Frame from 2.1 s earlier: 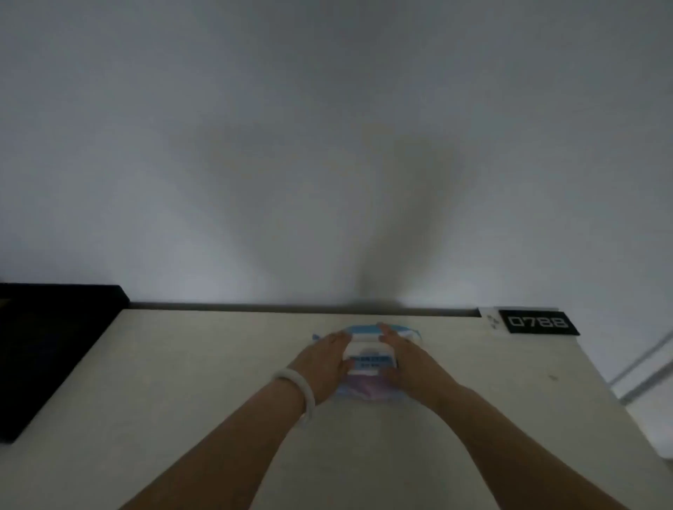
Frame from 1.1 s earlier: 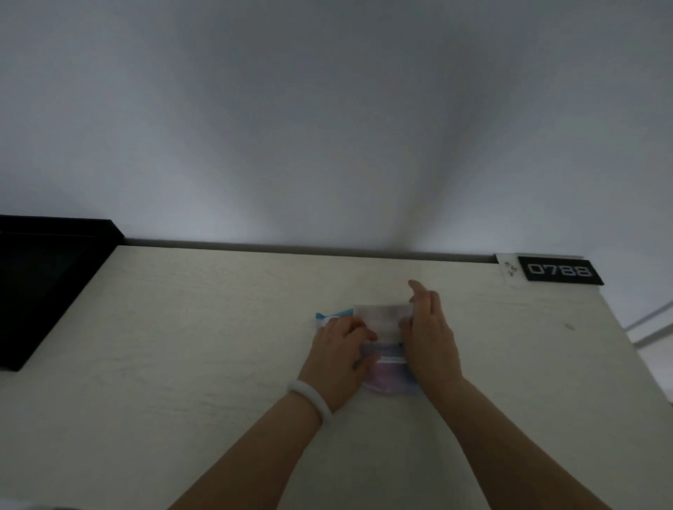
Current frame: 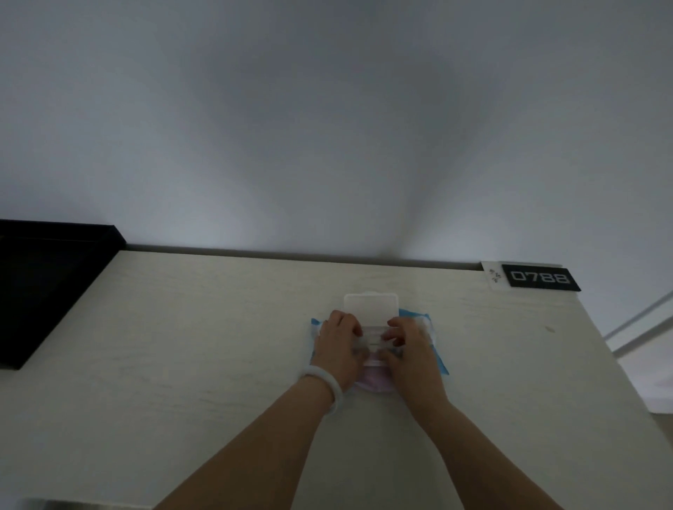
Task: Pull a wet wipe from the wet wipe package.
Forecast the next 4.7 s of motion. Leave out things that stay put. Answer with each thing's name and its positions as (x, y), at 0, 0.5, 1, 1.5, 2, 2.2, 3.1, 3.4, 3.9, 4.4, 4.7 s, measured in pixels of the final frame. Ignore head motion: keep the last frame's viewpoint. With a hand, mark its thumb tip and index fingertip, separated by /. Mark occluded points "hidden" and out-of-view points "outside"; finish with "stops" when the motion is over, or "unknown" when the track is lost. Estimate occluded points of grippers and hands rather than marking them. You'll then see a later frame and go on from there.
white wet wipe: hidden hidden hidden hidden hidden (373, 343) (404, 310) (452, 327) (443, 350) (388, 331) (405, 353)
left hand: (367, 349)/(358, 336) (341, 345)/(363, 320) (358, 344)/(360, 326) (357, 345)/(359, 325) (359, 346)/(361, 325) (359, 347)/(359, 325) (359, 350)/(360, 323) (379, 357)/(370, 350) (378, 321)/(384, 299) (366, 359)/(364, 345) (380, 349)/(365, 307)
right hand: (380, 351)/(385, 328) (369, 374)/(378, 363) (390, 369)/(387, 357) (398, 377)/(387, 358) (376, 357)/(380, 345) (379, 341)/(382, 343) (436, 283)/(435, 289) (475, 277)/(463, 295) (460, 305)/(451, 310) (390, 343)/(394, 354) (389, 326)/(390, 336)

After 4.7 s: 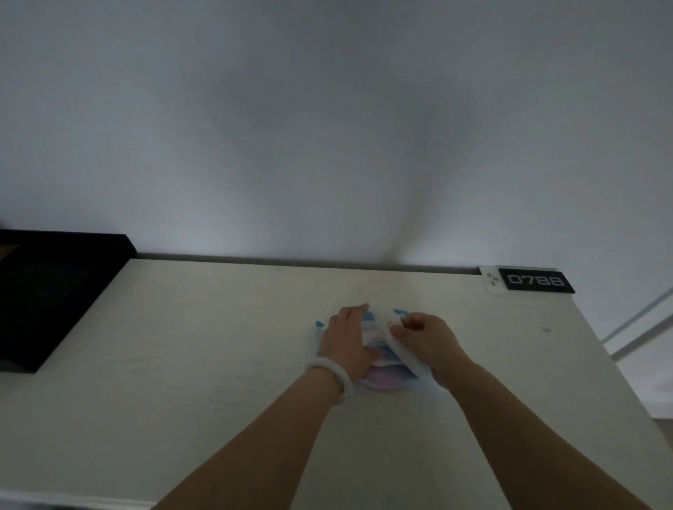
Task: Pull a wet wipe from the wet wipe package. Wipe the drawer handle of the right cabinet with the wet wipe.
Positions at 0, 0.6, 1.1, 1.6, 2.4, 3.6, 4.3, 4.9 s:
white wet wipe: (408, 352) (442, 459) outside outside outside outside outside outside
left hand: (384, 349)/(368, 309) (454, 412)/(452, 401) outside/(496, 450) (484, 504)/(479, 448) (472, 494)/(478, 443) stops
right hand: (392, 326)/(393, 336) (450, 429)/(423, 422) outside outside outside outside outside outside

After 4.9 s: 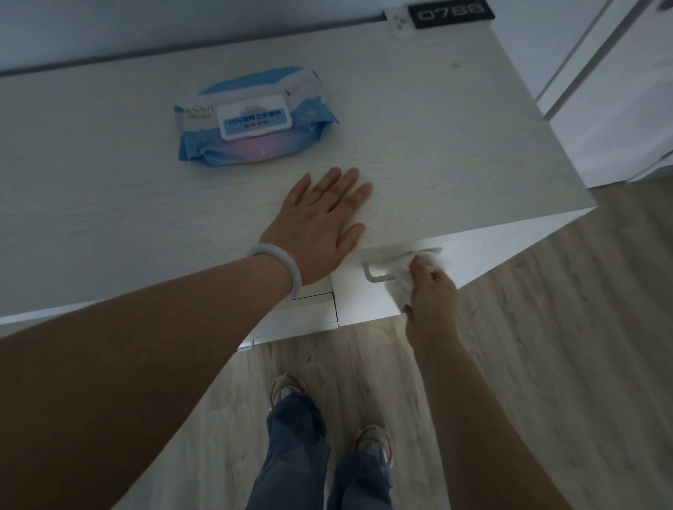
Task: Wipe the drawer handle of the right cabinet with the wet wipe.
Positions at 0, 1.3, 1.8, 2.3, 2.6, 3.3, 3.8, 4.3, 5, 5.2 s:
white wet wipe: (407, 277) (389, 274) (376, 283) (384, 289) (422, 273) (408, 269) (361, 285) (374, 284) (400, 273) (388, 274)
right hand: (413, 256)/(400, 267) (393, 261)/(374, 271) (380, 263)/(372, 265) (380, 280)/(381, 286) (422, 259)/(426, 273) (430, 255)/(417, 266) (372, 263)/(356, 273) (372, 262)/(364, 268) (408, 252)/(418, 256) (377, 254)/(383, 264)

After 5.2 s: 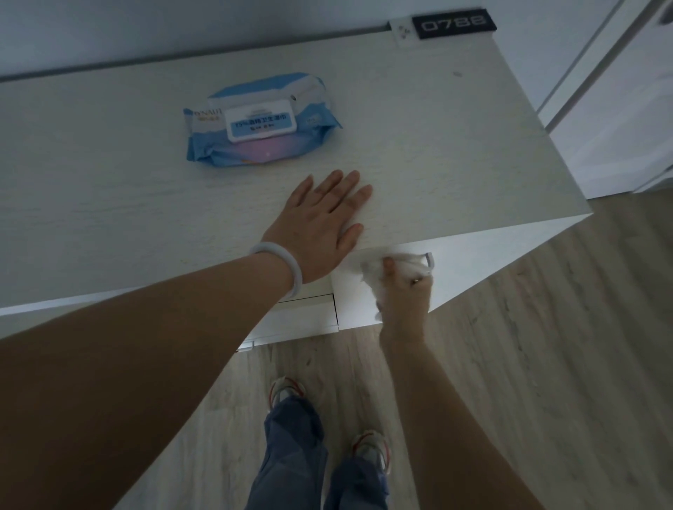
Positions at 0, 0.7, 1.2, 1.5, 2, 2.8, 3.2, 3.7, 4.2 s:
white wet wipe: (387, 276) (358, 288) (417, 283) (381, 285) (418, 278) (369, 291) (370, 293) (417, 276) (380, 281)
right hand: (376, 255)/(382, 265) (365, 266)/(359, 279) (422, 257)/(416, 261) (385, 266)/(384, 270) (419, 254)/(424, 268) (376, 267)/(376, 268) (363, 273)/(370, 265) (418, 254)/(442, 257) (389, 262)/(392, 267)

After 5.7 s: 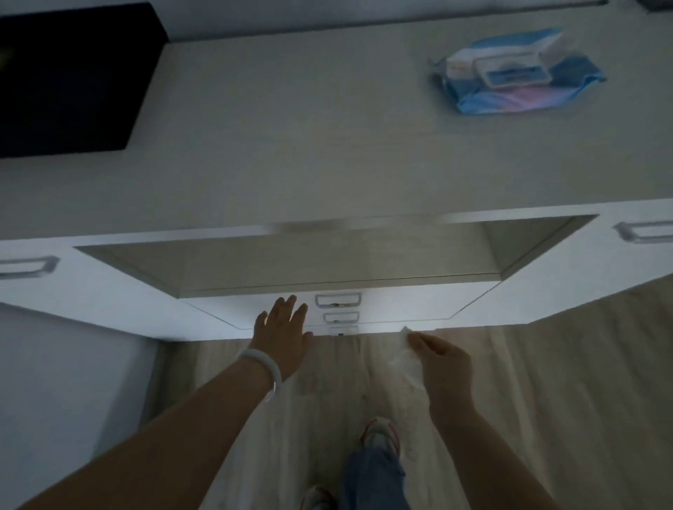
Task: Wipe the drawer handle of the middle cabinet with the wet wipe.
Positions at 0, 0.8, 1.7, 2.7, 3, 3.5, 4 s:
white wet wipe: (407, 360) (339, 307) (328, 304) (330, 303) (340, 304) (336, 302) (325, 302)
left hand: (309, 326)/(303, 297) (309, 287)/(323, 265) stops
right hand: (412, 333)/(406, 339) (346, 298)/(342, 294) (324, 298)/(325, 299) (323, 299)/(327, 296) (336, 301)/(342, 298) (327, 297)/(330, 296) (321, 296)/(326, 293)

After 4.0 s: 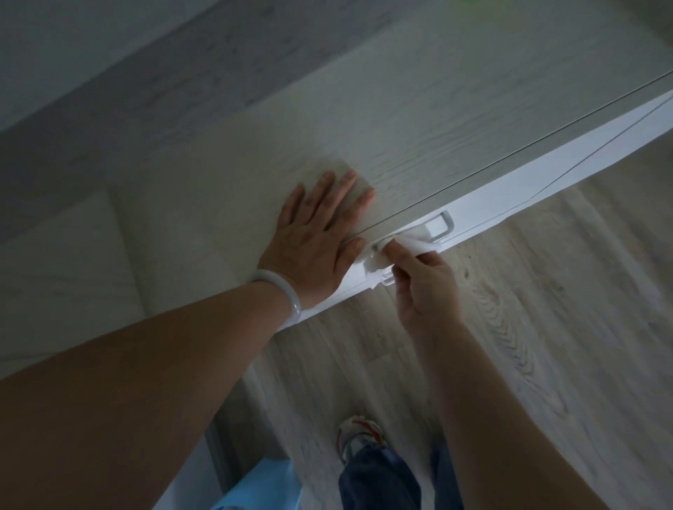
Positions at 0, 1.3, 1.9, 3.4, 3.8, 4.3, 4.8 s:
white wet wipe: (396, 253) (396, 257) (450, 224) (425, 249) (399, 257) (391, 264) (372, 272)
right hand: (386, 246)/(392, 238) (379, 255)/(385, 250) (440, 220)/(447, 212) (446, 220)/(428, 219) (421, 238)/(408, 239) (405, 244)/(396, 239) (368, 259)/(372, 251)

